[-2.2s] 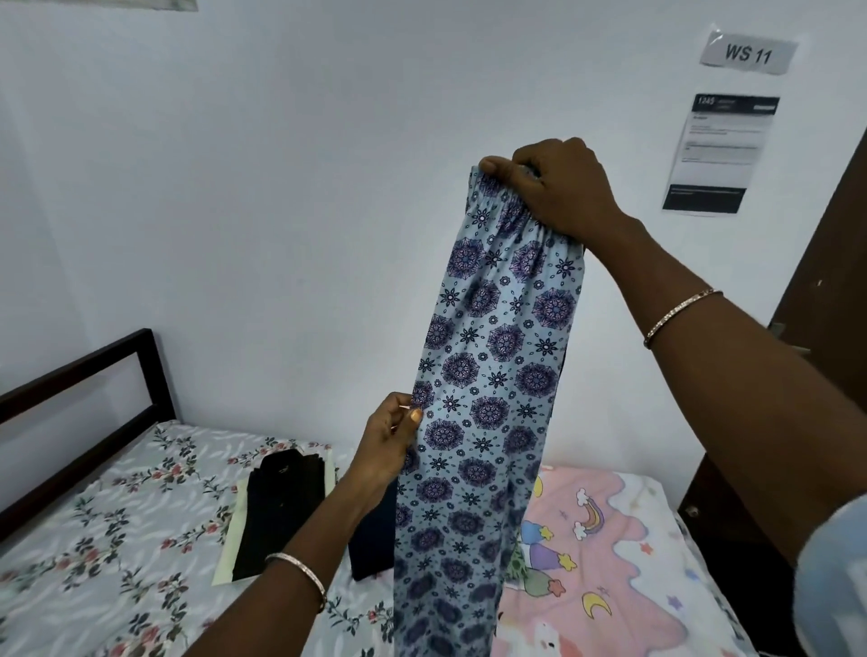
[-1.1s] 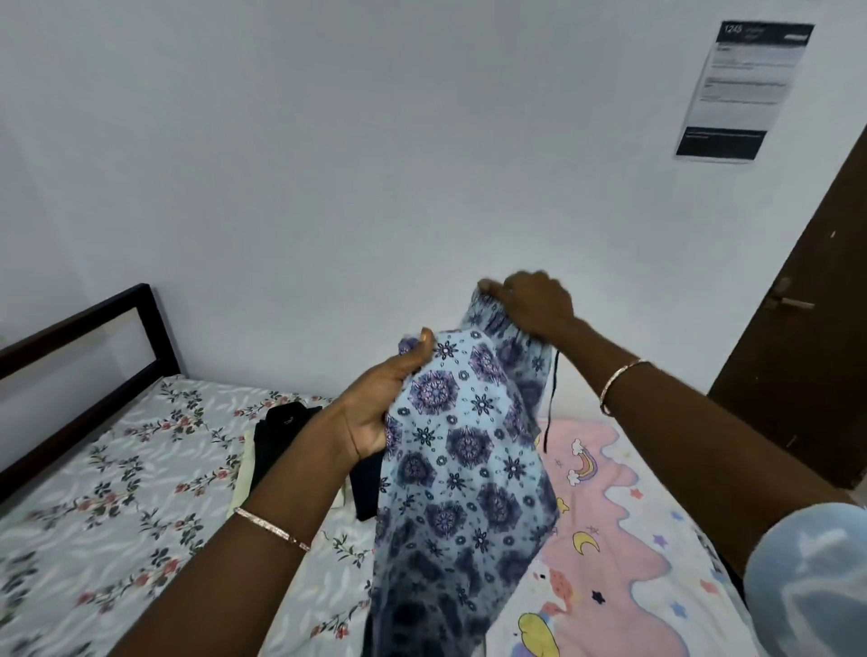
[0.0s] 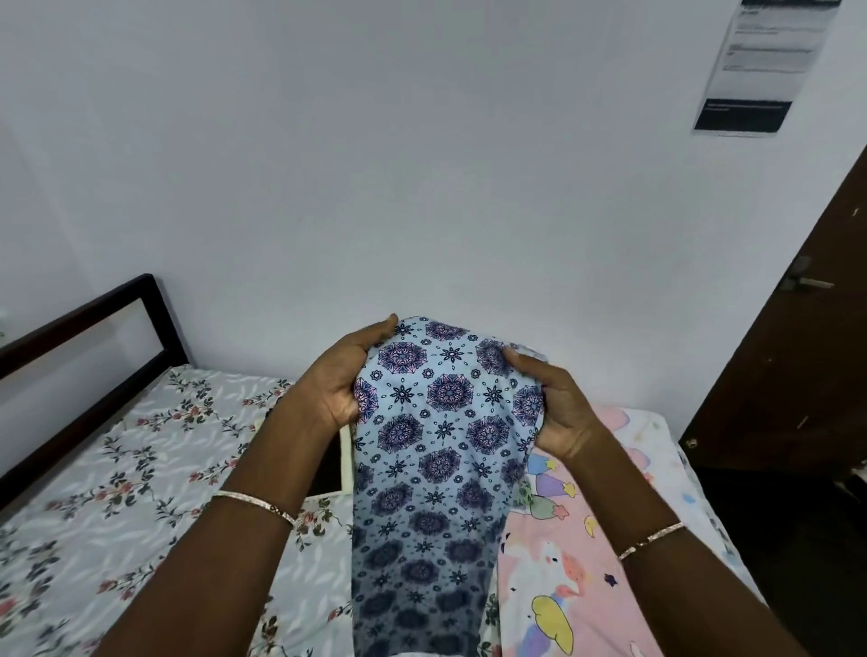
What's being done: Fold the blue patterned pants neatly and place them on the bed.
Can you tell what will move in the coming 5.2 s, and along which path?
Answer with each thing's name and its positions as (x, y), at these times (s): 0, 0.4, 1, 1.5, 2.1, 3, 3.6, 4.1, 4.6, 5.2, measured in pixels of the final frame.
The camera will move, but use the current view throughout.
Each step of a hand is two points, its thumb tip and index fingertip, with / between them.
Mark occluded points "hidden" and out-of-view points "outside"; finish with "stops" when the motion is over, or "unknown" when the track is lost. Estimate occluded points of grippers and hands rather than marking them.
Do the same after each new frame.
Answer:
blue patterned pants: (436, 454) (459, 418) (448, 432) (438, 430) (435, 447) (461, 459) (427, 587) (443, 571) (448, 578) (471, 520)
left hand: (404, 322)/(412, 334) (413, 367)/(412, 350) (423, 324)/(396, 327) (403, 340)/(376, 325) (398, 386)/(388, 373) (414, 462)/(413, 450) (379, 640)/(379, 635) (413, 524)/(418, 523) (421, 544)/(412, 557) (444, 498)/(448, 498)
right hand: (499, 356)/(483, 355) (516, 323)/(492, 333) (507, 362)/(503, 356) (493, 366)/(501, 362) (487, 393)/(503, 400) (512, 477)/(510, 465) outside (486, 553)/(489, 556) (482, 562)/(492, 571) (483, 519)/(493, 512)

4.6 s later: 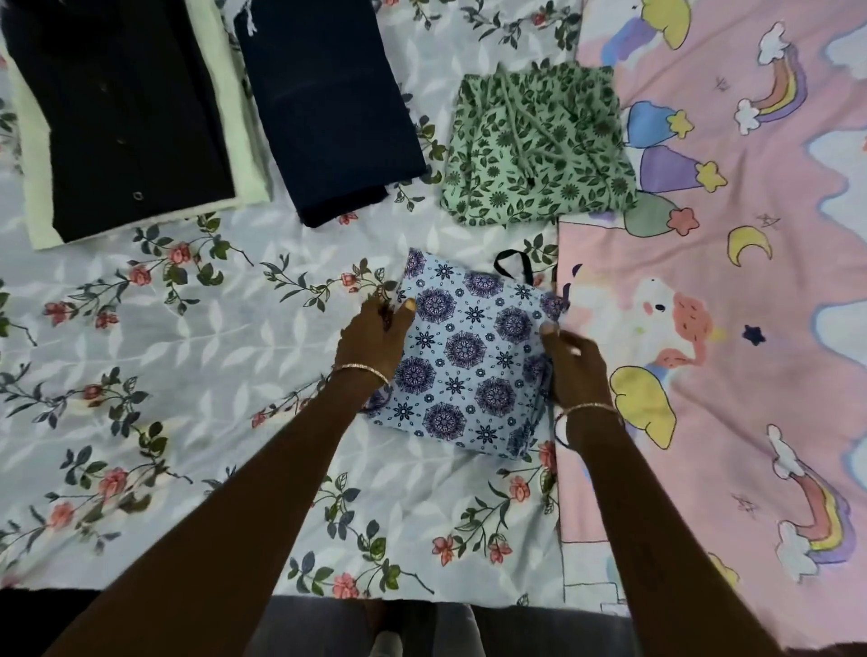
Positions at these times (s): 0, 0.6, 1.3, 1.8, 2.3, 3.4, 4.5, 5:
blue patterned pants: (466, 355) (518, 268) (535, 138) (540, 136) (534, 138) (537, 137) stops
left hand: (412, 303)/(396, 320) (460, 212)/(469, 213) (467, 130)/(462, 134) (497, 206)/(485, 201) (471, 210)/(471, 208) (461, 211)/(466, 204) (548, 168)/(533, 138) (497, 203)/(467, 182)
right hand: (535, 331)/(547, 336) (560, 263)/(571, 237) (583, 135)/(582, 125) (599, 110)/(585, 117) (590, 122)/(583, 126) (622, 191)/(625, 192) (552, 152)/(549, 132) (609, 189)/(625, 179)

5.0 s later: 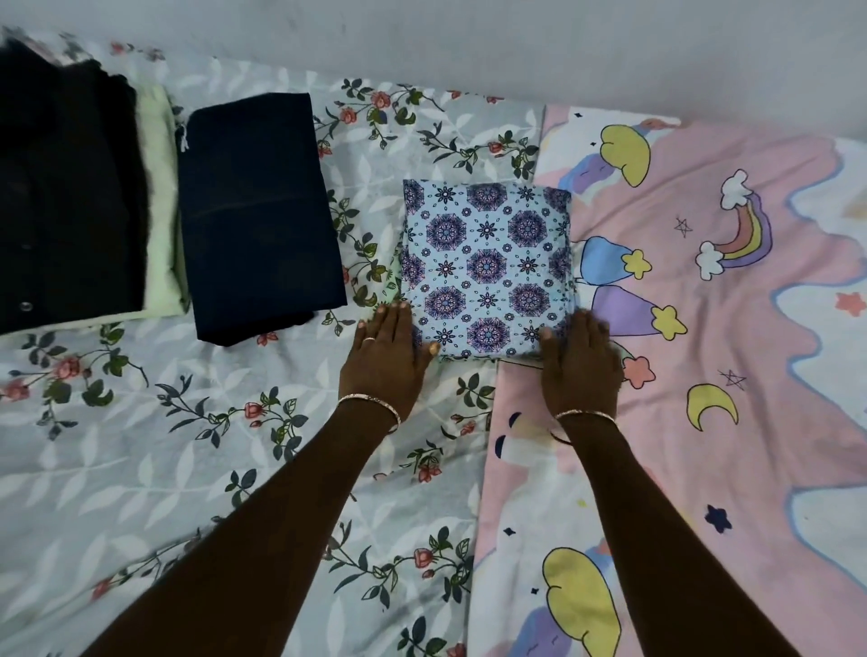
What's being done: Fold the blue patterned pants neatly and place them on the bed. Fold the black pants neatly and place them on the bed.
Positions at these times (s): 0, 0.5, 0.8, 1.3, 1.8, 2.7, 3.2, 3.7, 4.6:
left hand: (426, 340)/(401, 309) (331, 402)/(349, 399) (39, 618)/(92, 579) unknown
right hand: (552, 334)/(575, 318) (456, 399)/(448, 406) (152, 635)/(201, 589) unknown

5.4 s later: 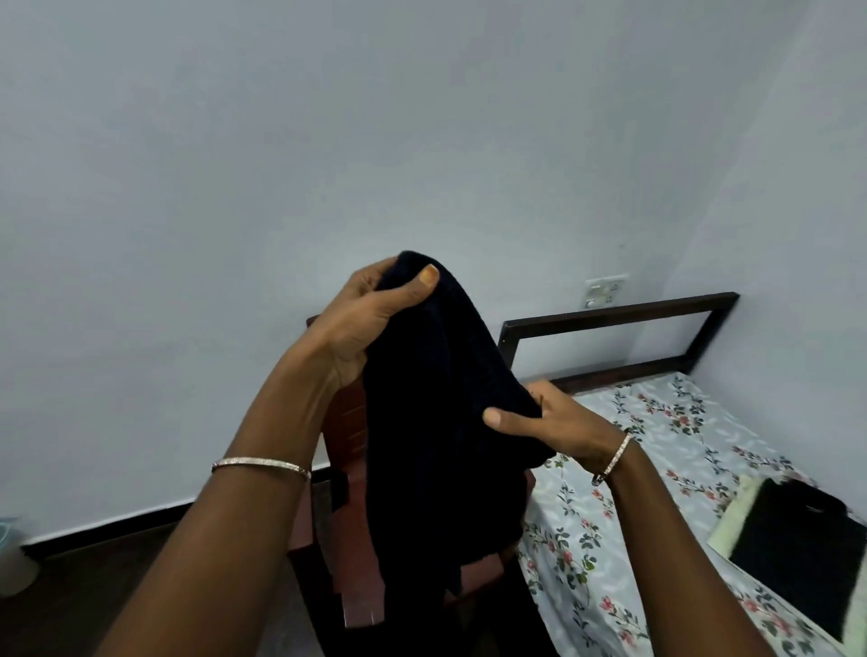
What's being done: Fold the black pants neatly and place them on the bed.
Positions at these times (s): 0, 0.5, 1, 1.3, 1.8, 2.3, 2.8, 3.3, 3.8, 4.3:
black pants: (436, 440) (481, 488) (547, 579) (601, 654) outside outside outside outside outside outside
left hand: (437, 273)/(443, 284) (452, 268)/(452, 265) (507, 404)/(505, 404) (572, 462)/(585, 444) outside outside outside outside outside unknown
right hand: (488, 419)/(515, 436) (601, 429)/(656, 441) (809, 545)/(843, 448) outside outside unknown

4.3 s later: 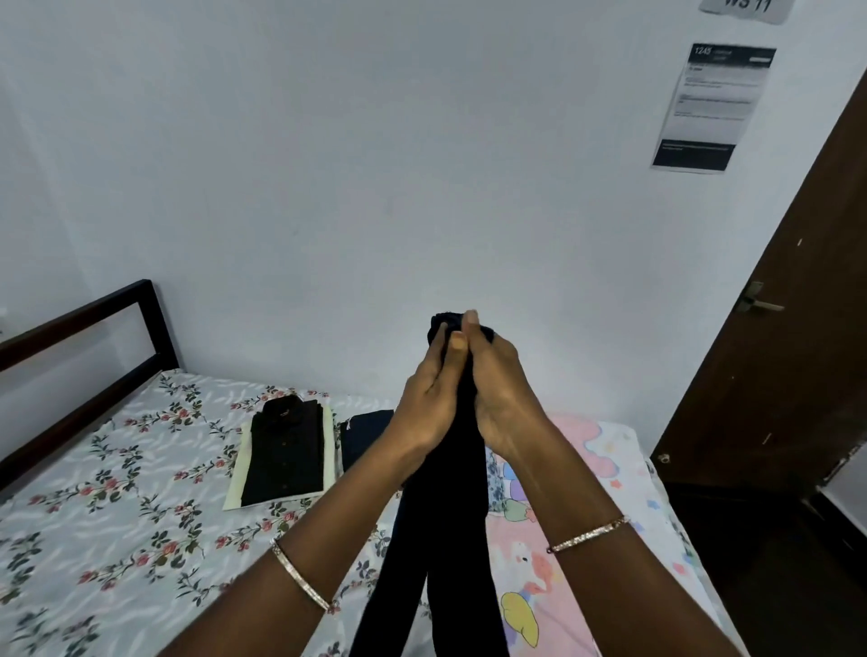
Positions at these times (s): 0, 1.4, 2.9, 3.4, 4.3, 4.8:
black pants: (447, 494) (510, 348) (503, 430) (495, 437) stops
left hand: (468, 340)/(471, 326) (452, 292)/(447, 271) (483, 305)/(513, 333) (461, 292)/(495, 319) (429, 307)/(446, 328) (437, 349)/(442, 337)
right hand: (464, 312)/(441, 330) (474, 39)/(540, 66) (525, 266)/(551, 282) (555, 435)/(542, 425) (567, 347)/(547, 342) (563, 321)/(534, 322)

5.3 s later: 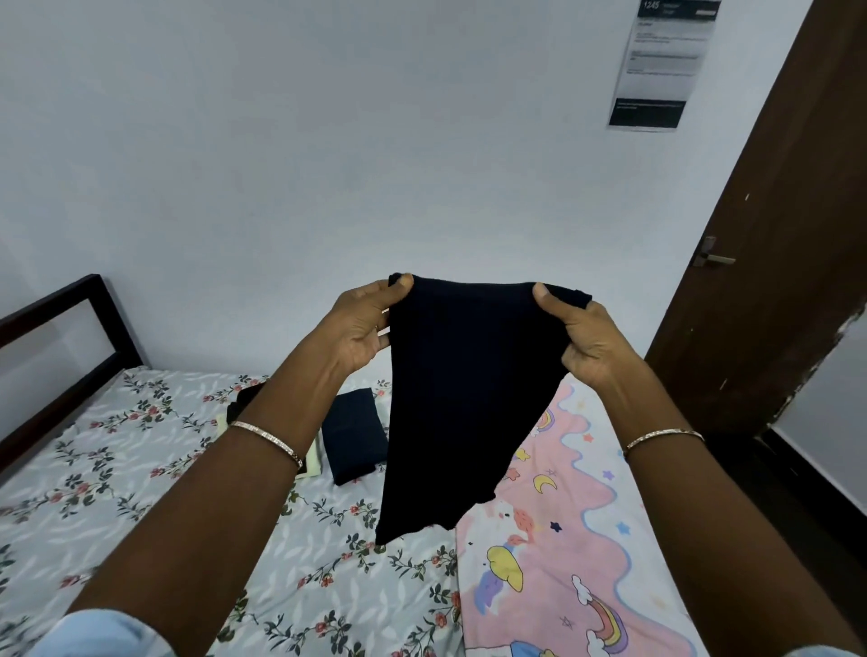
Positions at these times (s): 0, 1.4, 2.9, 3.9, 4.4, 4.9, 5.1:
black pants: (463, 393) (459, 404) (464, 407) (536, 477) (537, 467) (532, 491) (532, 491)
left hand: (416, 288)/(414, 287) (419, 319)/(419, 285) (417, 319)/(413, 301) (482, 375)/(481, 375) (499, 408)/(498, 408) (498, 458)/(501, 455) (504, 511)/(508, 506)
right hand: (529, 299)/(524, 297) (549, 306)/(539, 318) (554, 325)/(553, 334) (604, 378)/(601, 391) (574, 414)/(573, 418) (556, 468)/(559, 460) (519, 521)/(524, 518)

